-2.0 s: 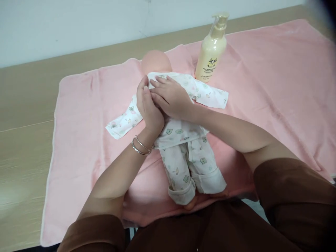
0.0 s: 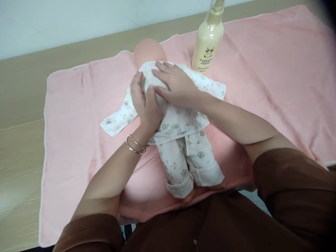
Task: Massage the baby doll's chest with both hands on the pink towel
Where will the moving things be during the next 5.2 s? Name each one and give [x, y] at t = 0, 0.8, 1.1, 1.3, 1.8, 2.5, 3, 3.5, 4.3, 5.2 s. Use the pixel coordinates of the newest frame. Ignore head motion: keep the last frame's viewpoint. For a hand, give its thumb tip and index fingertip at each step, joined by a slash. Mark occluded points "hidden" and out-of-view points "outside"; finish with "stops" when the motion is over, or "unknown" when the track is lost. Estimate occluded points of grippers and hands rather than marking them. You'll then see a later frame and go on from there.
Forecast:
left hand: [148, 87]/[142, 73] [161, 85]/[159, 89] [156, 77]/[151, 80] [160, 81]/[152, 81] [160, 82]/[155, 84] [150, 79]/[152, 85] [150, 80]/[151, 89] [156, 80]/[154, 83] [162, 87]/[155, 81] [153, 80]/[151, 80]
right hand: [153, 85]/[151, 71] [159, 80]/[165, 80] [158, 67]/[158, 47] [154, 76]/[160, 70] [156, 76]/[165, 77] [157, 89]/[163, 81] [159, 90]/[166, 83] [153, 77]/[165, 78] [163, 78]/[167, 79] [158, 90]/[162, 86]

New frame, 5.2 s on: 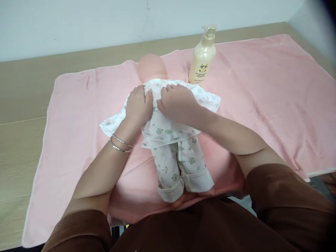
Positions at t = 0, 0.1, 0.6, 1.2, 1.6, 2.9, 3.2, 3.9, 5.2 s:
left hand: [152, 89]/[152, 88] [157, 93]/[152, 88] [152, 85]/[151, 96] [156, 93]/[151, 89] [149, 88]/[151, 95] [158, 95]/[154, 91] [147, 90]/[149, 88] [143, 94]/[147, 91] [145, 97]/[148, 91]
right hand: [156, 98]/[160, 95] [159, 89]/[164, 90] [159, 94]/[163, 93] [160, 92]/[163, 83] [162, 97]/[166, 99] [158, 89]/[164, 83] [158, 95]/[159, 86] [158, 94]/[148, 82] [155, 100]/[151, 87]

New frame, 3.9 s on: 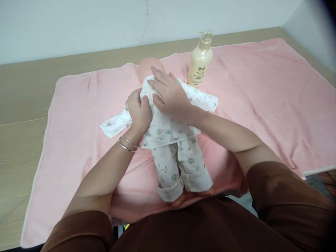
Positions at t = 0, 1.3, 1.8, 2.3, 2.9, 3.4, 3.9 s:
right hand: [157, 95]/[147, 84] [155, 101]/[151, 88] [157, 115]/[156, 93] [213, 51]/[212, 50] [200, 37]/[199, 39] [212, 37]/[202, 36] [210, 37]/[212, 24]

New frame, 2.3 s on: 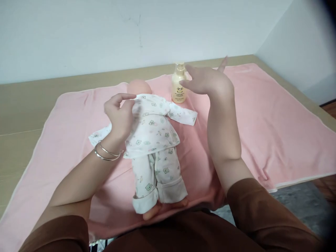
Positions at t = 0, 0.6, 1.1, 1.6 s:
right hand: [182, 78]/[184, 77] [172, 68]/[174, 68] [181, 68]/[176, 66] [182, 67]/[184, 57]

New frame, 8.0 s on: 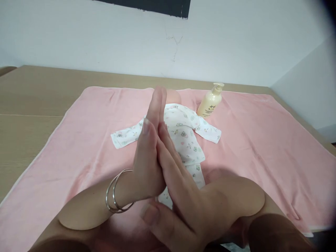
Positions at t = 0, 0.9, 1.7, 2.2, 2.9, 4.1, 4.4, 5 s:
left hand: [141, 115]/[174, 84] [162, 117]/[166, 112] [163, 116]/[166, 112] [164, 118]/[168, 112] [171, 122]/[169, 113] [172, 120]/[168, 112] [170, 120]/[169, 117] [170, 120]/[170, 116]
right hand: [144, 200]/[144, 130] [169, 119]/[172, 106] [169, 127]/[162, 116] [170, 125]/[167, 113] [177, 114]/[180, 108] [176, 115]/[177, 115] [176, 117]/[178, 118] [175, 120]/[178, 117]

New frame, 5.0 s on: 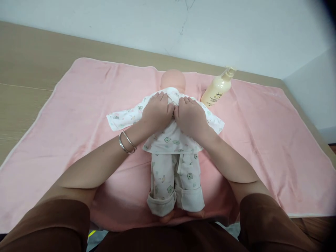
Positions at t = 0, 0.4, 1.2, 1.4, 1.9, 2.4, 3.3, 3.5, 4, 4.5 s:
left hand: [170, 105]/[171, 101] [175, 111]/[173, 102] [170, 103]/[165, 95] [171, 104]/[162, 99] [171, 103]/[163, 101] [172, 104]/[162, 105] [170, 100]/[163, 107] [174, 106]/[166, 109] [169, 100]/[166, 103] [173, 108]/[167, 99]
right hand: [177, 105]/[179, 103] [180, 102]/[182, 103] [177, 108]/[181, 117] [176, 100]/[180, 108] [178, 108]/[182, 112] [177, 104]/[182, 111] [175, 102]/[180, 112] [178, 97]/[179, 104] [177, 101]/[178, 106] [177, 101]/[178, 101]

